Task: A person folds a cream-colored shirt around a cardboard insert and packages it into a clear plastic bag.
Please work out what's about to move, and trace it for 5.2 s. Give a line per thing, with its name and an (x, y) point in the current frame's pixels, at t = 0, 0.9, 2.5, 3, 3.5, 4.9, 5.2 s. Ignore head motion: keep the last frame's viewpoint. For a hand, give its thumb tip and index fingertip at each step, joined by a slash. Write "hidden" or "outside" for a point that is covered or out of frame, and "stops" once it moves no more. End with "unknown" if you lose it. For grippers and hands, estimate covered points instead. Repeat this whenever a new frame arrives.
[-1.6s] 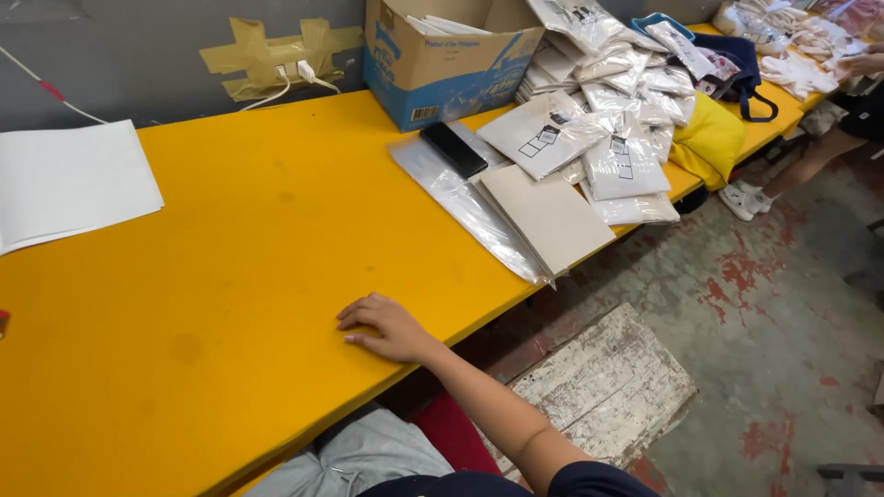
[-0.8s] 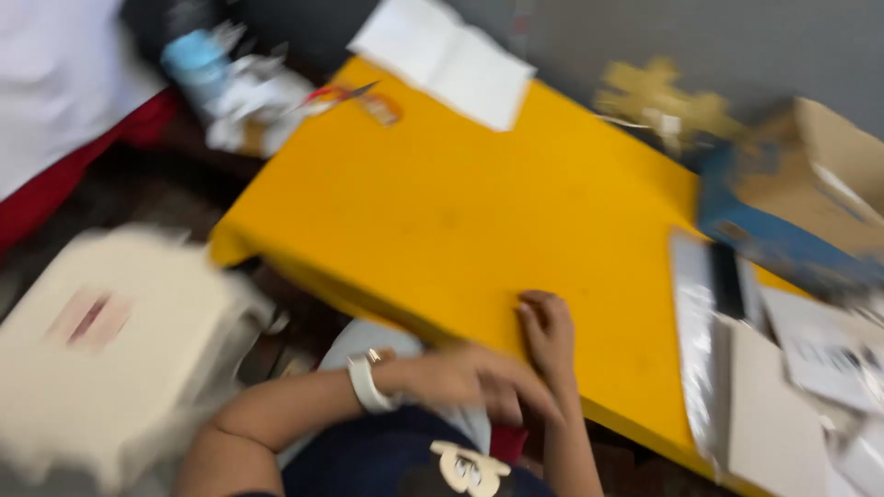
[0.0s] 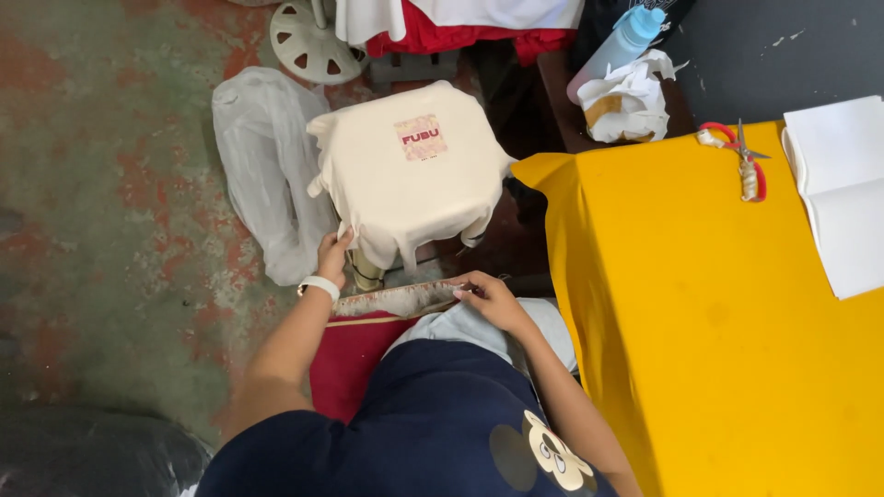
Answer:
cream t-shirt: (412, 166) (430, 140) outside outside outside (866, 444) outside
left hand: (351, 223)/(345, 232) (355, 138)/(341, 136) unknown
right hand: (454, 291)/(448, 282) (494, 202)/(496, 198) (593, 105)/(562, 97) outside outside outside outside

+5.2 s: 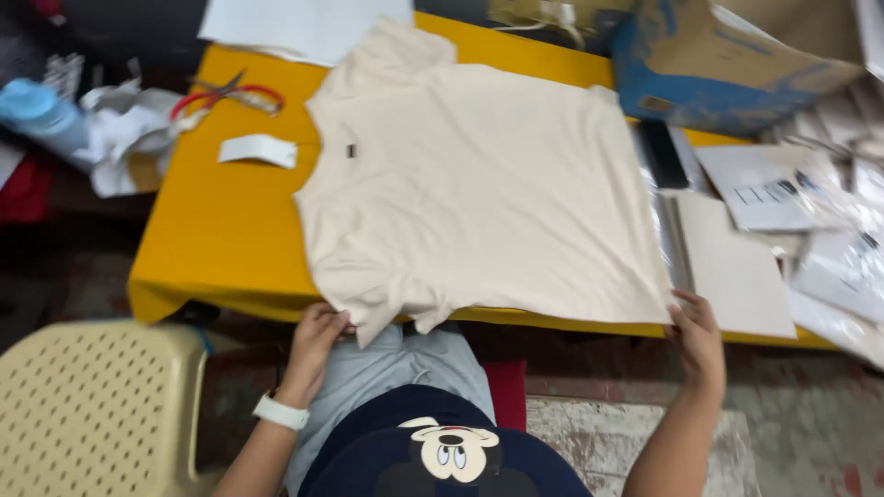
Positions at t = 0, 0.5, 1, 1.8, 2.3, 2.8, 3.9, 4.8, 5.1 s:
cream t-shirt: (483, 193) (474, 194) (481, 202) (467, 208) (468, 209) (460, 197) (453, 207) (465, 156) (463, 155)
left hand: (343, 315)/(336, 315) (328, 326)/(312, 322) (319, 298)/(317, 304) (325, 301)/(316, 307) (313, 309)/(322, 313) (311, 300)/(313, 306) (307, 272)/(294, 240) (312, 131)/(302, 121) (314, 126)/(301, 116)
right hand: (672, 306)/(678, 294) (580, 255)/(582, 232) (305, 242)/(296, 234) (416, 364)/(419, 373) (445, 363)/(445, 370) (289, 242)/(283, 244) (384, 387)/(390, 388) (322, 100)/(319, 92) (318, 83)/(314, 78)

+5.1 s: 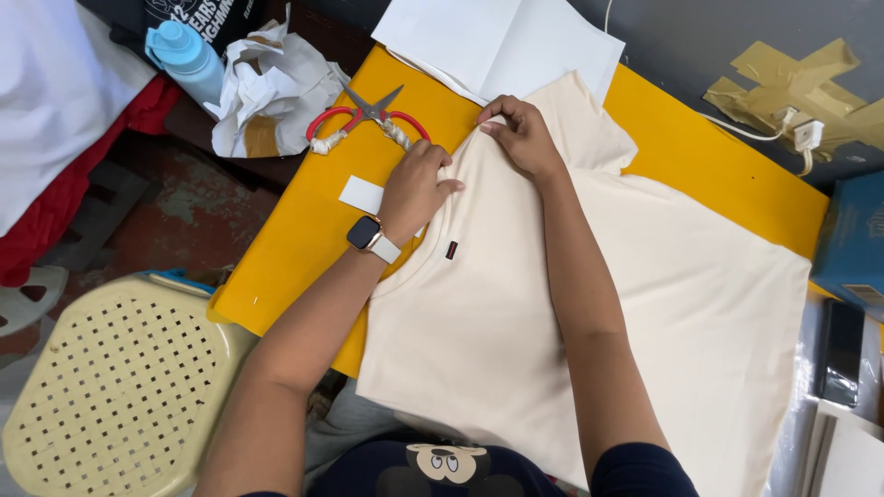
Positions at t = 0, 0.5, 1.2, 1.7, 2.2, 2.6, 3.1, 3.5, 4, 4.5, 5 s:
cream t-shirt: (615, 290) (611, 291) (567, 302) (565, 308) (576, 294) (588, 301) (580, 298) (569, 298) (562, 298) (562, 306) (595, 334)
red-handled scissors: (369, 117) (369, 117) (369, 117) (369, 117) (337, 125) (415, 29) (669, 106) (678, 114) stops
left hand: (457, 185)/(447, 167) (450, 162)/(441, 154) (470, 188)/(474, 153) (467, 183)/(464, 151) (465, 192)/(462, 160) (464, 187)/(464, 149) (466, 183)/(463, 147) (453, 172)/(456, 148) (440, 164)/(441, 148) (437, 171)/(451, 142) (395, 316)/(404, 282)
right hand: (480, 128)/(478, 121) (480, 115)/(478, 109) (573, 78)/(582, 77) (594, 103)/(614, 90) (331, 121)/(371, 93) (428, 53)/(429, 9) (679, 110)/(671, 89) (552, 104)/(536, 81) (543, 62)/(547, 44) (461, 107)/(495, 97) (444, 203)/(432, 175)

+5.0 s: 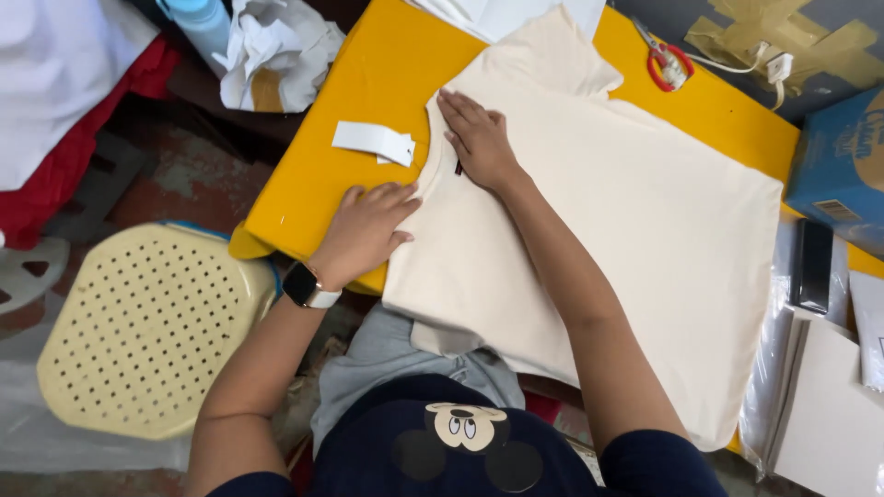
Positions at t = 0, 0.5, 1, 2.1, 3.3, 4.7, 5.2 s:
cream t-shirt: (594, 235) (589, 251) (600, 268) (583, 270) (583, 236) (588, 237) (589, 246)
cardboard insert sheet: (833, 407) (833, 407) (833, 407) (833, 407) (846, 408) (797, 380) (797, 370)
left hand: (411, 229)/(417, 198) (405, 265)/(407, 233) (393, 230)/(380, 209) (408, 306)/(402, 266) (449, 80)/(433, 75) (460, 177)/(474, 146) (467, 185)/(461, 131)
right hand: (451, 127)/(438, 101) (453, 154)/(439, 127) (514, 205)/(500, 197) (378, 224)/(401, 175) (818, 386)/(826, 388) (787, 390)/(840, 425) (809, 393)/(868, 434)

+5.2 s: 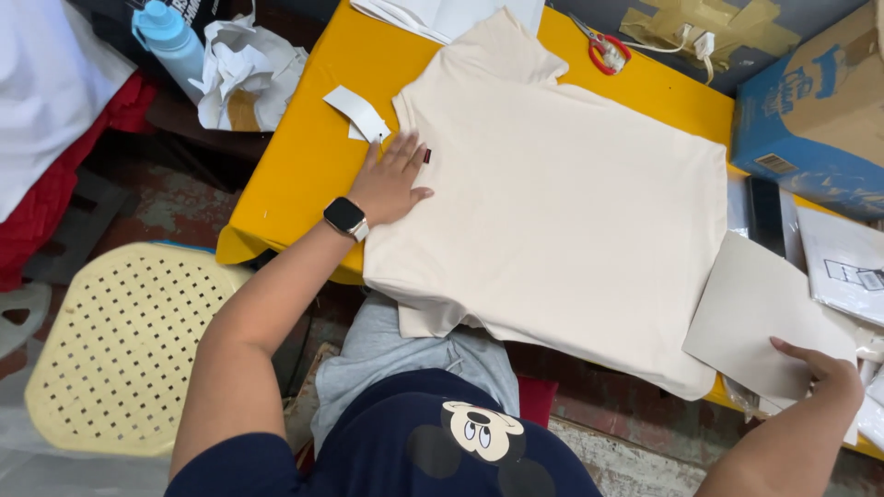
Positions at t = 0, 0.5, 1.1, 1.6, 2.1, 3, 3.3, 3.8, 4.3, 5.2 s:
cream t-shirt: (552, 221) (541, 214) (541, 214) (541, 214) (541, 214) (559, 199) (562, 183) (560, 192) (565, 185) (554, 169)
cardboard insert sheet: (767, 324) (631, 263) (450, 180) (441, 177) (443, 175) (449, 177) (488, 152) (477, 143) stops
left hand: (434, 176)/(422, 127) (443, 242)/(458, 211) (377, 188)/(378, 170) (386, 170)/(372, 171) (378, 227)/(356, 221) (442, 260)/(415, 268) (446, 119)/(442, 131) (447, 125)/(434, 134) (448, 122)/(435, 132) (454, 121)/(437, 128)

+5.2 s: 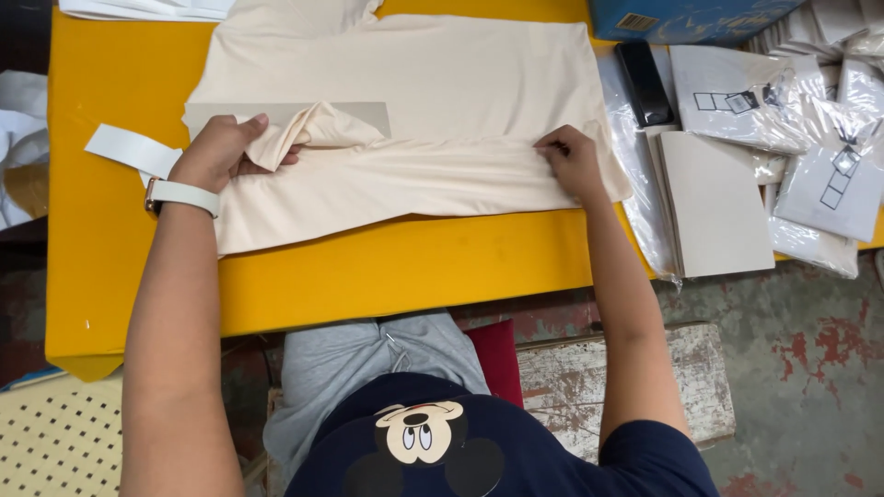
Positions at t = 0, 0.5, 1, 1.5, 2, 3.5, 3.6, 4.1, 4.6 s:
cream t-shirt: (414, 117) (416, 123) (412, 120) (417, 105) (430, 131) (416, 133) (413, 134) (415, 156) (403, 170)
left hand: (268, 113)/(260, 126) (269, 114)/(280, 135) (270, 118)/(270, 131) (280, 125)/(260, 129) (284, 127)/(268, 127) (289, 166)/(257, 125) (290, 168)/(255, 125) (230, 136)/(236, 142) (184, 225)/(147, 223)
right hand: (547, 145)/(544, 136) (603, 175)/(604, 172) (403, 196)/(379, 177) (379, 189)/(371, 188) (283, 168)/(280, 164) outside outside (283, 279)/(300, 262) (294, 283)/(312, 267)

